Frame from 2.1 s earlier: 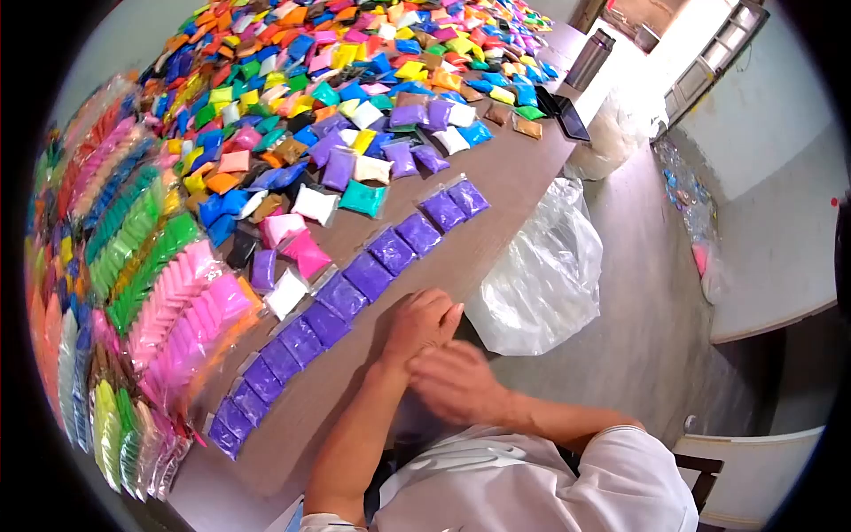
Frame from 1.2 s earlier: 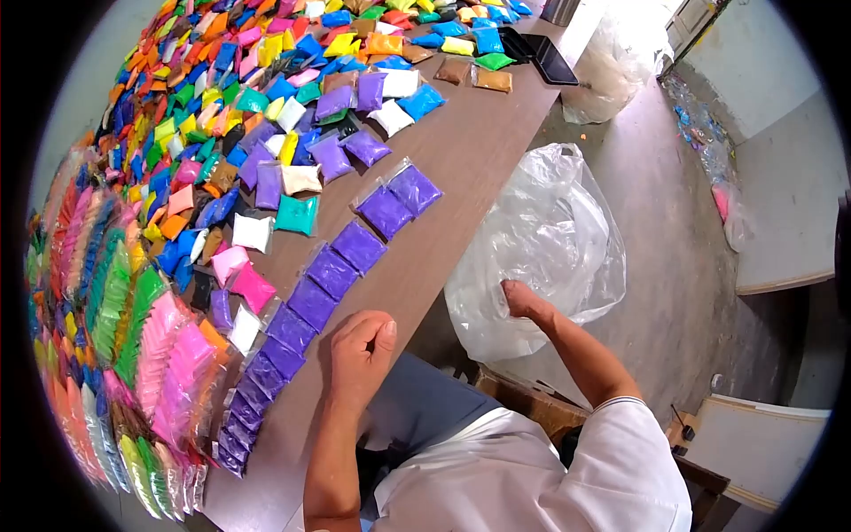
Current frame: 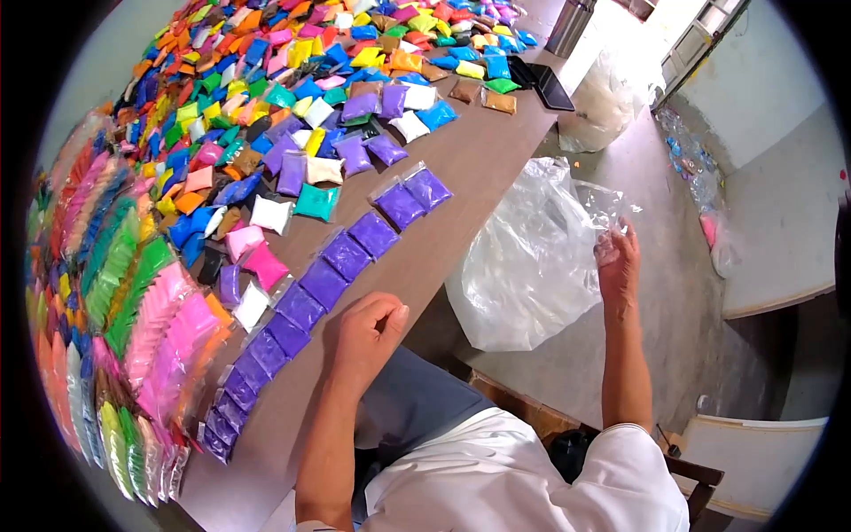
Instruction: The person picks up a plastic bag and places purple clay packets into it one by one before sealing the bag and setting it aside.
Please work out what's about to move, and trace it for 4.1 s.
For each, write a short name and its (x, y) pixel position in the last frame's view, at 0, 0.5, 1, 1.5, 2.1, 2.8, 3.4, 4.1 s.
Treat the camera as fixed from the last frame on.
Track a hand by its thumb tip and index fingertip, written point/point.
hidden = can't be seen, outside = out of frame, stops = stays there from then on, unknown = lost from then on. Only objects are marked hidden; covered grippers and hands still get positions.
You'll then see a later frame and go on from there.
clear plastic packaging bag: (598, 215) (392, 323) (318, 393) (312, 406) (302, 398) (307, 393) (299, 384) (306, 393)
left hand: (403, 306)/(397, 311) (344, 397)/(372, 391) (300, 456)/(317, 444) (280, 449)/(293, 437) (281, 457)/(277, 434) (286, 445)/(273, 432) stops
right hand: (616, 232)/(618, 220) (421, 372)/(429, 390) (345, 450)/(325, 451) (350, 468)/(332, 450) (329, 445)/(306, 439) (321, 466)/(291, 445) (317, 460)/(295, 438) (315, 444)/(294, 433)

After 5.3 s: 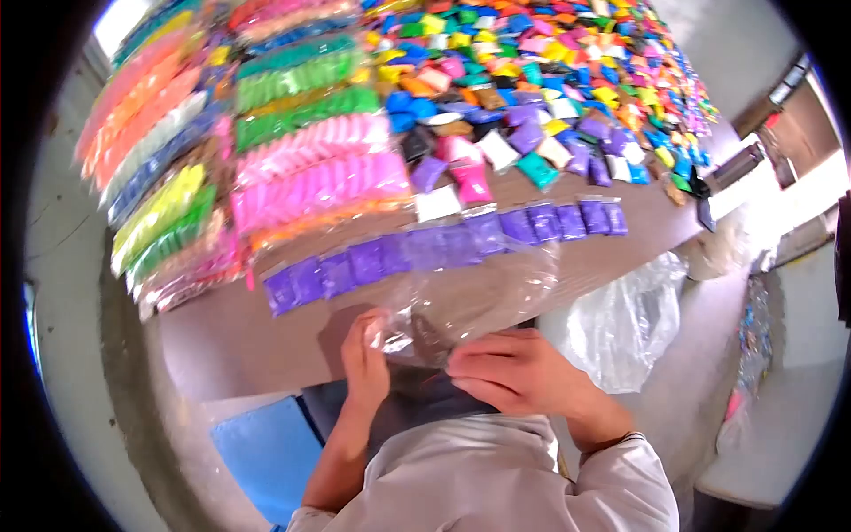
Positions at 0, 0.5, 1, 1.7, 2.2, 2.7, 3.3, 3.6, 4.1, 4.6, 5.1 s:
purple clay packet: (616, 218) (616, 218) (612, 219) (598, 218) (634, 233) (425, 315) (390, 335) (393, 338) (381, 339) (379, 340) (395, 336)
purple clay packet: (594, 217) (594, 217) (594, 217) (594, 217) (629, 240) (428, 321) (394, 337) (393, 338) (382, 338) (379, 339) (388, 337)
right hand: (467, 378)/(464, 360) (619, 212)/(627, 213) (609, 216)/(617, 214) (592, 217)/(596, 216) (643, 224)/(637, 218) (431, 321)/(452, 298) (403, 359)/(410, 326) (409, 359)/(411, 336) (401, 362)/(402, 342) (404, 366)/(399, 347) (583, 224)/(590, 218)

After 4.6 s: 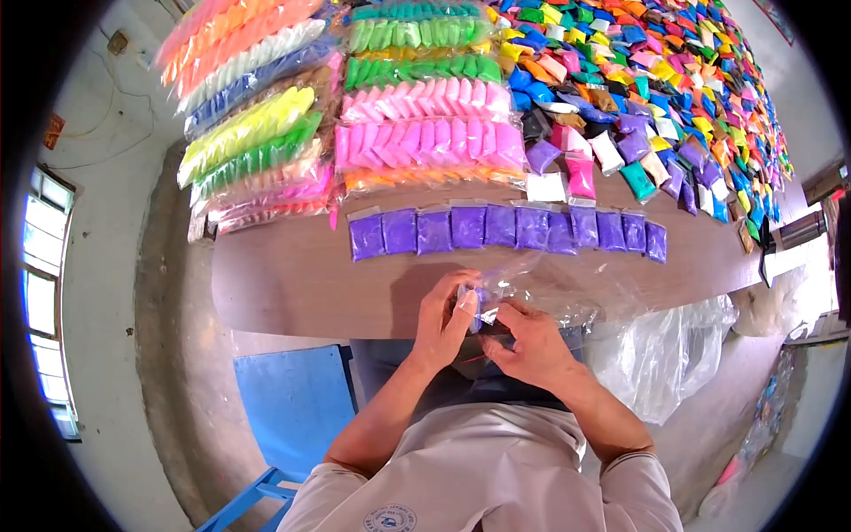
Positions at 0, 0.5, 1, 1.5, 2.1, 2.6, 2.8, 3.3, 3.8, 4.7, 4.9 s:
purple clay packet: (656, 241) (656, 241) (669, 236) (638, 234) (691, 307) (513, 309) (514, 306) (511, 311) stops
purple clay packet: (634, 233) (634, 233) (634, 233) (634, 233) (672, 313) (501, 306) stops
right hand: (488, 338)/(489, 318) (677, 242)/(683, 239) (668, 237)/(670, 247) (640, 228)/(644, 230) (682, 318)/(701, 272) (506, 330)/(522, 279) (505, 342)/(524, 277) (497, 335)/(512, 286) (509, 330)/(505, 288) (666, 226)/(664, 216) (615, 232)/(621, 211)

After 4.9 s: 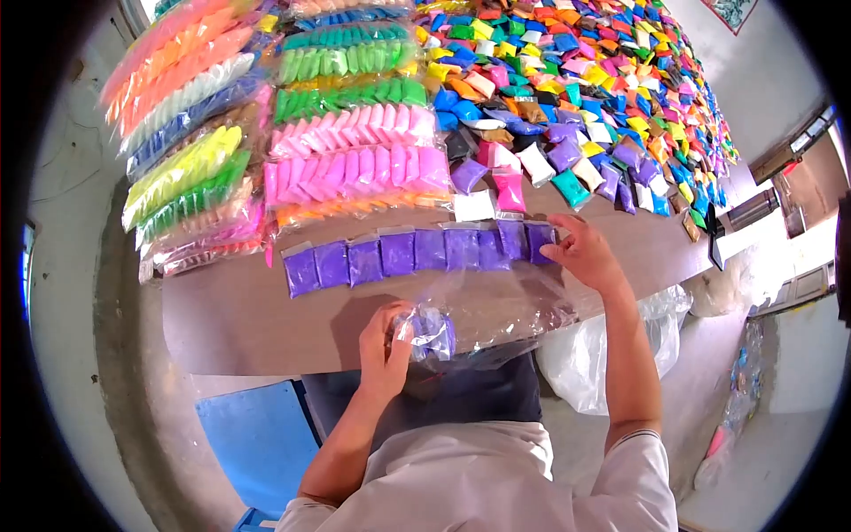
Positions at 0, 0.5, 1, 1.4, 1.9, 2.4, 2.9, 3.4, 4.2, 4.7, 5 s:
purple clay packet: (541, 242) (541, 238) (517, 239) (640, 236) (473, 320) (471, 336) stops
purple clay packet: (512, 239) (512, 239) (512, 239) (627, 246) (464, 327) (462, 339) stops
right hand: (548, 243)/(552, 221) (545, 240)/(541, 228) (514, 237)/(516, 222) (647, 234)/(655, 209) (465, 335)/(472, 294) (459, 368)/(466, 306) (462, 357)/(467, 302) (463, 359)/(465, 304) (471, 348)/(467, 305) (464, 359)/(463, 302) (486, 363)/(481, 303)

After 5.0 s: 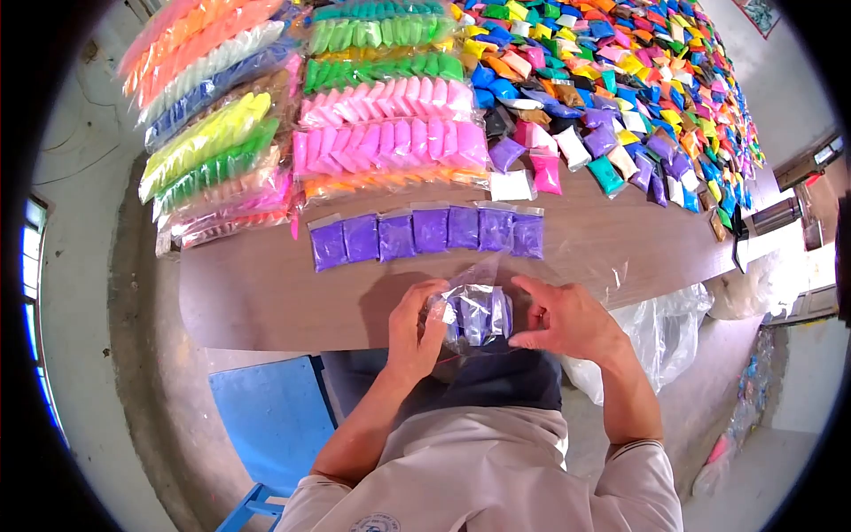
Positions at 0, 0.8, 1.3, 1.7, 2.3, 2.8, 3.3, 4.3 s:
purple clay packet: (527, 235) (527, 235) (535, 239) (509, 231) (569, 201) (554, 300) (527, 315) (516, 315)
purple clay packet: (495, 229) (495, 229) (495, 229) (495, 229) (557, 210) (538, 302) (519, 314) (507, 314)
right hand: (518, 347)/(515, 285) (547, 222)/(549, 200) (548, 245)/(552, 220) (519, 236)/(513, 213) (570, 213)/(572, 191) (546, 310)/(563, 271) (529, 348)/(529, 287) (471, 200)/(479, 195)

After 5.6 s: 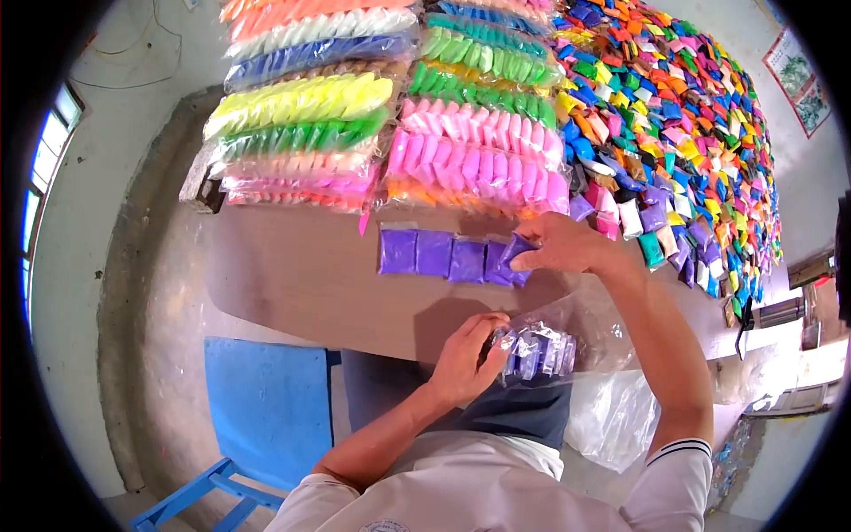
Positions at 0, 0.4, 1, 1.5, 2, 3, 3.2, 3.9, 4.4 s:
purple clay packet: (516, 258) (506, 260) (667, 333) (608, 335) (603, 347) (588, 359) stops
purple clay packet: (499, 263) (498, 268) (642, 341) (594, 335) (592, 348) (579, 358) stops
right hand: (520, 270)/(528, 253) (507, 277)/(514, 246) (648, 338)/(658, 302) (595, 341)/(615, 317) (594, 351)/(615, 325) (597, 385)/(605, 338) (618, 327)/(617, 306) (469, 279)/(478, 251) (463, 268)/(474, 245)

